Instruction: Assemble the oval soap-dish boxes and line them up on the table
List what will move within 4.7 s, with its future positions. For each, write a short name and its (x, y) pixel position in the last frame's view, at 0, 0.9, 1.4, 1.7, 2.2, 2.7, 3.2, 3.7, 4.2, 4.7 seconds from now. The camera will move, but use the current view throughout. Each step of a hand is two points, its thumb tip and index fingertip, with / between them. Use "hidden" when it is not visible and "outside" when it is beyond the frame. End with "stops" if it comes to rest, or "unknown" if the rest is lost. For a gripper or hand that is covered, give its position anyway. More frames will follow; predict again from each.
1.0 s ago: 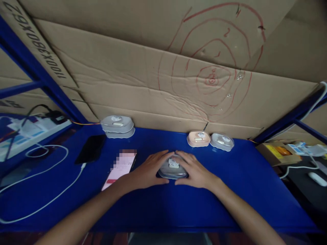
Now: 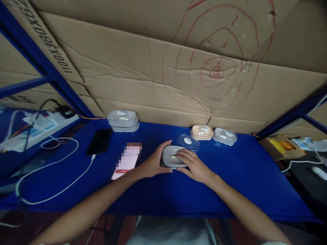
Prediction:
gray slotted soap-dish tray: (174, 157) (197, 137) (194, 137) (176, 152) (174, 153) (174, 154) (173, 157) (171, 160) (170, 168) (196, 157)
clear oval lid with sticker: (188, 142) (188, 142) (188, 142) (188, 142) (188, 142) (188, 139) (176, 154) (175, 158) (176, 163) (200, 153)
left hand: (173, 171)/(171, 141) (166, 153)/(158, 128) (173, 161)/(163, 134) (172, 161)/(162, 131) (173, 168)/(169, 137) (173, 160)/(168, 140) (173, 165)/(171, 141) (173, 175)/(173, 145) (175, 190)/(176, 154) (172, 167)/(175, 148)
right hand: (177, 170)/(173, 158) (208, 138)/(199, 135) (203, 140)/(193, 140) (182, 165)/(177, 153) (179, 169)/(173, 154) (190, 147)/(190, 136) (183, 167)/(181, 149) (180, 175)/(180, 154) (177, 180)/(178, 165) (199, 173)/(198, 155)

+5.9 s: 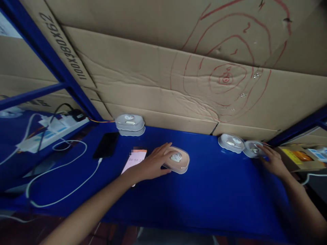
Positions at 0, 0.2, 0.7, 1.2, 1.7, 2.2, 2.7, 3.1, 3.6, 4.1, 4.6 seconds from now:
gray slotted soap-dish tray: (237, 147) (242, 145) (205, 138) stops
peach slotted soap-dish tray: (176, 161) (176, 162) (179, 170) (184, 167) (180, 167) (181, 170) (192, 159) (195, 159) (183, 165) (182, 165) (182, 162)
clear oval lid with sticker: (239, 144) (243, 141) (205, 135) stops
clear oval lid with sticker: (176, 157) (176, 158) (180, 166) (197, 152) (195, 150) (196, 147) stops
cream oval soap-dish base: hidden hidden hidden hidden hidden (177, 189) (177, 182) (181, 180) (175, 176) hidden hidden
left hand: (170, 170)/(180, 154) (169, 172)/(178, 156) (172, 184)/(182, 161) (185, 176)/(176, 147) (182, 178)/(179, 153) (183, 183)/(181, 156) (173, 197)/(179, 153) (170, 190)/(183, 158) (180, 182)/(174, 147) (179, 169)/(176, 154) (178, 169)/(173, 152)

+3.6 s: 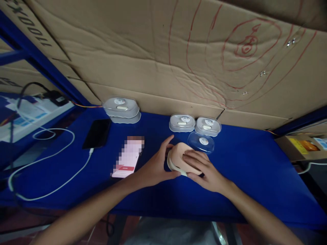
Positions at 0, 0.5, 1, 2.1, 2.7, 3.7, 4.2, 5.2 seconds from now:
gray slotted soap-dish tray: (182, 124) (182, 124) (182, 124) (182, 124) (184, 162) (179, 159) (199, 138) (234, 162)
peach slotted soap-dish tray: (184, 158) (183, 158) (183, 154) (222, 152) (214, 127) (203, 125) stops
clear oval lid with sticker: (183, 120) (183, 120) (183, 120) (183, 120) (186, 159) (201, 142) stops
clear oval lid with sticker: (201, 142) (201, 142) (201, 137) (225, 149) (215, 124) (203, 122) stops
left hand: (181, 175)/(174, 137) (180, 162)/(176, 143) (178, 161)/(172, 142) (179, 138)/(187, 126) (171, 171)/(185, 157) (178, 167)/(171, 139) (170, 155)/(165, 131) (194, 155)/(201, 140)
right hand: (189, 173)/(183, 156) (193, 171)/(186, 153) (204, 147)/(203, 134) (227, 162)/(226, 147) (216, 134)/(220, 121) (184, 184)/(179, 159) (210, 145)/(195, 138) (237, 177)/(231, 165)

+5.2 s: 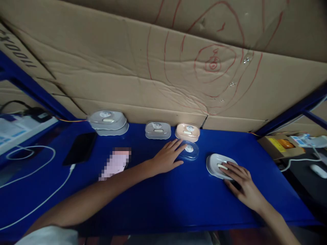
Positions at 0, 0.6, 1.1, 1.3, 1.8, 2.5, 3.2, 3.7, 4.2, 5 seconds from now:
gray slotted soap-dish tray: (158, 131) (158, 131) (158, 131) (158, 131) (160, 131) (174, 172) (171, 170) (176, 164) (187, 149) (170, 166)
gray slotted soap-dish tray: (221, 167) (183, 171) (184, 177) (184, 176) (218, 155) (201, 134) stops
clear oval lid with sticker: (158, 127) (158, 127) (158, 127) (158, 127) (160, 128) (174, 167) (181, 149) (191, 147) stops
clear oval lid with sticker: (188, 150) (185, 167) (186, 173) (186, 173) (219, 152) (201, 132) stops
cream oval soap-dish base: hidden hidden hidden hidden hidden hidden hidden (172, 178) (172, 166) (155, 172)
left hand: (182, 163)/(187, 147) (182, 181)/(183, 162) (181, 196)/(187, 169) (181, 198)/(182, 163) (163, 145)/(162, 130) (164, 180)/(174, 161) (169, 184)/(164, 152) (170, 182)/(163, 148) stops
right hand: (225, 182)/(218, 170) (193, 190)/(194, 162) (193, 193)/(185, 177) (190, 191)/(182, 177) (223, 165)/(220, 153) (187, 169)/(185, 146) (179, 184)/(175, 166) (183, 174)/(178, 165) (195, 160)/(188, 156) (173, 191)/(170, 168)

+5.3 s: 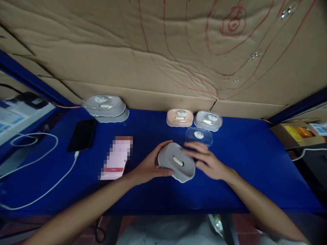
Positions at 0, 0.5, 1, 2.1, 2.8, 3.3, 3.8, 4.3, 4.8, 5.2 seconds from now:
gray slotted soap-dish tray: (177, 162) (175, 154) (176, 157) (239, 137) (217, 123) stops
peach slotted soap-dish tray: (179, 118) (179, 118) (179, 118) (182, 118) (174, 159) (174, 155) (195, 135) (170, 156) (171, 164) (168, 163)
clear oval lid with sticker: (199, 136) (193, 136) (175, 155) (240, 135) (217, 120) stops
clear oval lid with sticker: (180, 115) (180, 115) (180, 115) (182, 115) (188, 139) (191, 136) (191, 136) (191, 136) (190, 137) (171, 158)
cream oval soap-dish base: hidden hidden hidden hidden hidden (177, 172) (170, 155) hidden hidden hidden
left hand: (173, 174)/(172, 142) (172, 167)/(167, 138) (174, 171)/(172, 138) (180, 127)/(183, 114) (166, 174)/(170, 143) (174, 178)/(167, 137) (166, 153)/(167, 144) (161, 143)/(175, 143) (167, 150)/(174, 153) (162, 142)/(173, 148)
right hand: (193, 163)/(185, 147) (194, 146)/(195, 133) (180, 175)/(179, 150) (242, 147)/(242, 134) (190, 153)/(187, 139) (181, 168)/(176, 155) (201, 146)/(192, 138) (188, 166)/(171, 162) (191, 148)/(190, 132) (177, 178)/(169, 162)

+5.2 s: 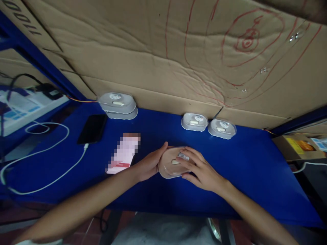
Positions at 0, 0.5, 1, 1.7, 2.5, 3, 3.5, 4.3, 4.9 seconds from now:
gray slotted soap-dish tray: (194, 122) (194, 122) (194, 122) (183, 155) (184, 153) (195, 143) (180, 155) (180, 158) (182, 161)
peach slotted soap-dish tray: (175, 163) (185, 168) (225, 158) (217, 129) stops
clear oval lid with sticker: (195, 119) (195, 119) (195, 119) (186, 153) (212, 139) (212, 139) (212, 139) (185, 152) (188, 157)
clear oval lid with sticker: (179, 159) (188, 166) (227, 156) (218, 126) stops
cream oval soap-dish base: hidden hidden hidden hidden (183, 173) (173, 145) hidden hidden hidden
left hand: (169, 143)/(179, 150) (181, 147)/(188, 154) (190, 134)/(194, 121) (174, 168)/(179, 147) (178, 172)/(174, 139) (170, 147)/(170, 140) (174, 152)/(176, 144) (171, 147)/(175, 144) (172, 148)/(177, 145)
right hand: (182, 179)/(175, 162) (186, 191)/(183, 162) (228, 168)/(229, 152) (196, 158)/(199, 137) (191, 167)/(187, 156) (198, 161)/(198, 146) (187, 169)/(178, 159) (194, 164)/(187, 151) (189, 175)/(182, 165)

